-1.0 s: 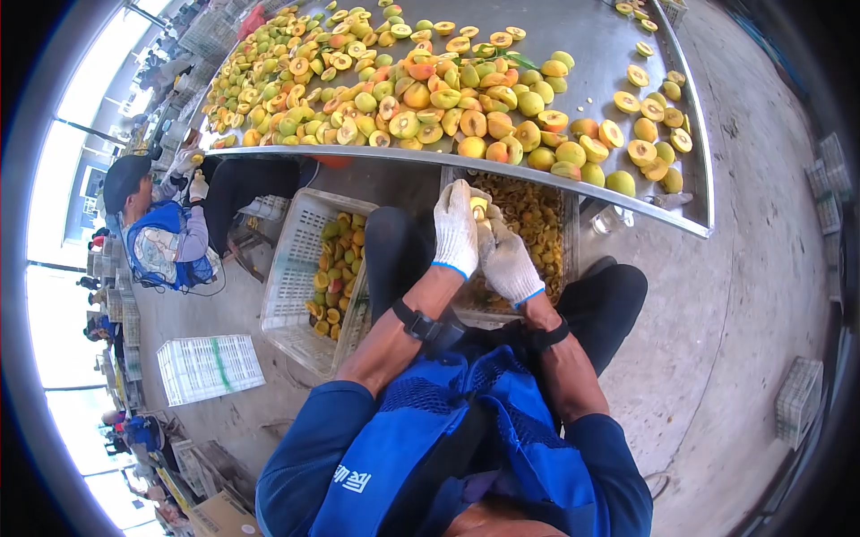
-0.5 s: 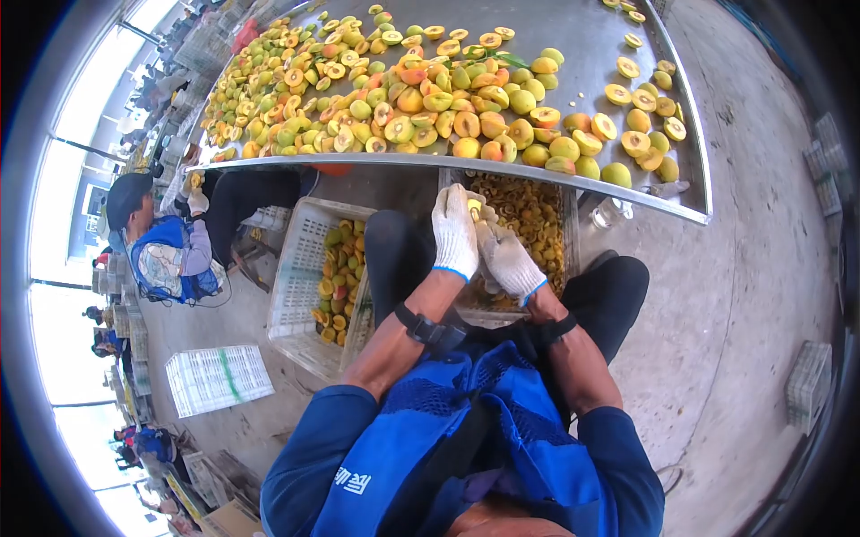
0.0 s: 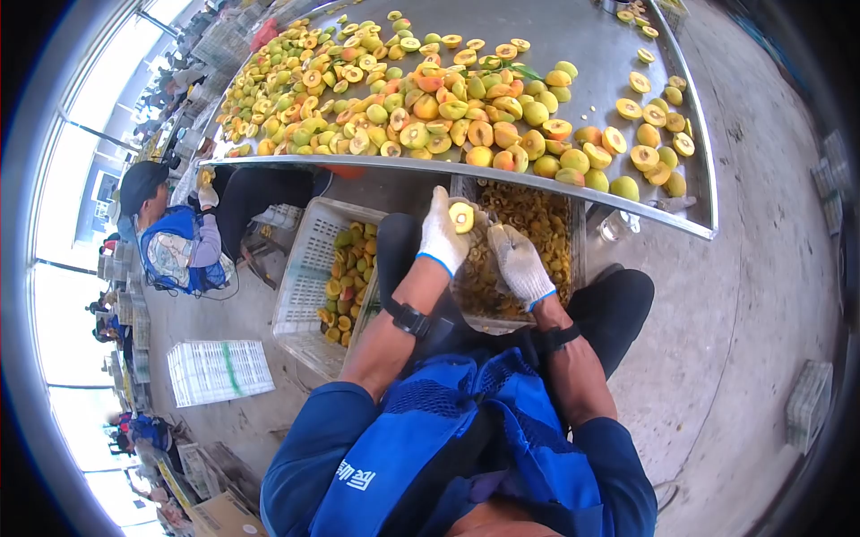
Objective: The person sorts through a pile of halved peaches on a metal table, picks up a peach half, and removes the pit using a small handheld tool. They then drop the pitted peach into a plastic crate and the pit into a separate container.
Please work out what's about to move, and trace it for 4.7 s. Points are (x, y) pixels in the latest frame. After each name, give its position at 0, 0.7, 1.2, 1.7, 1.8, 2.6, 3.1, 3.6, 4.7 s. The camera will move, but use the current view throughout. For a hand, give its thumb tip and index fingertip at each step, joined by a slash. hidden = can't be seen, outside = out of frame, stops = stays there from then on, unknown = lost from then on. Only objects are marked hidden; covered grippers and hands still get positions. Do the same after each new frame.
yellow peach half: (461, 216) (463, 224) (470, 224) (475, 222) (481, 220) (486, 221) (461, 212) hidden hidden
yellow peach half: (478, 157) (478, 157) (478, 157) (478, 157) (478, 157) (478, 157) (478, 157) (478, 157) (468, 191)
left hand: (436, 189)/(465, 199) (441, 195)/(475, 205) (442, 194)/(478, 204) (464, 186)/(480, 203) (472, 182)/(486, 201) (488, 176)/(499, 222) (431, 167)/(465, 191) (382, 173)/(379, 168) (448, 170)/(472, 170)
right hand: (494, 230)/(487, 242) (478, 239)/(481, 241) (477, 236)/(476, 229) (477, 239)/(476, 242) (479, 238)/(475, 253) (490, 241)/(481, 263) (499, 225)/(489, 259) (491, 231)/(490, 249) (490, 226)/(485, 235)

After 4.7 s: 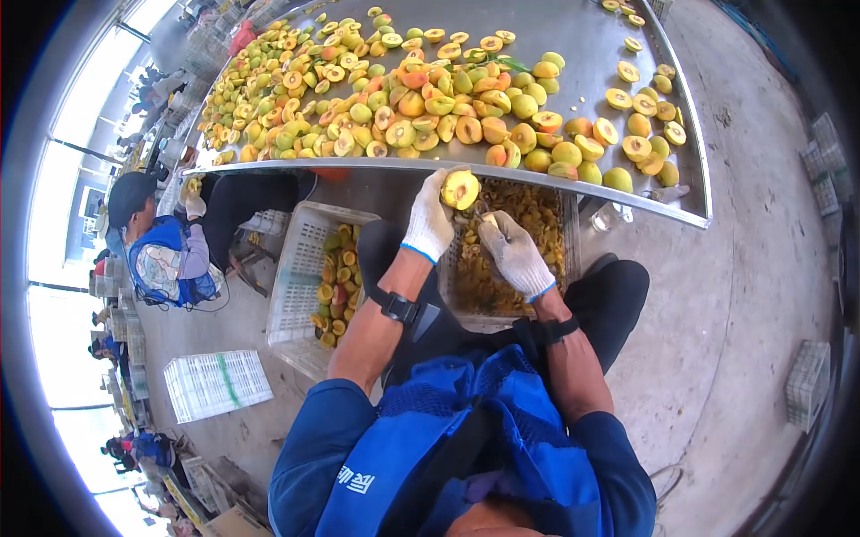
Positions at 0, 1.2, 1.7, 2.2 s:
yellow peach half: (460, 189) (485, 207) (476, 218) (339, 209)
small metal pitting tool: (486, 220) (485, 228) (476, 238) (491, 236)
left hand: (438, 169)/(463, 168) (475, 174)/(498, 198) (466, 174)/(488, 207) (325, 188)/(340, 195)
right hand: (485, 226)/(480, 235) (481, 228)/(480, 254) (489, 234)/(478, 253) (490, 234)/(490, 252)

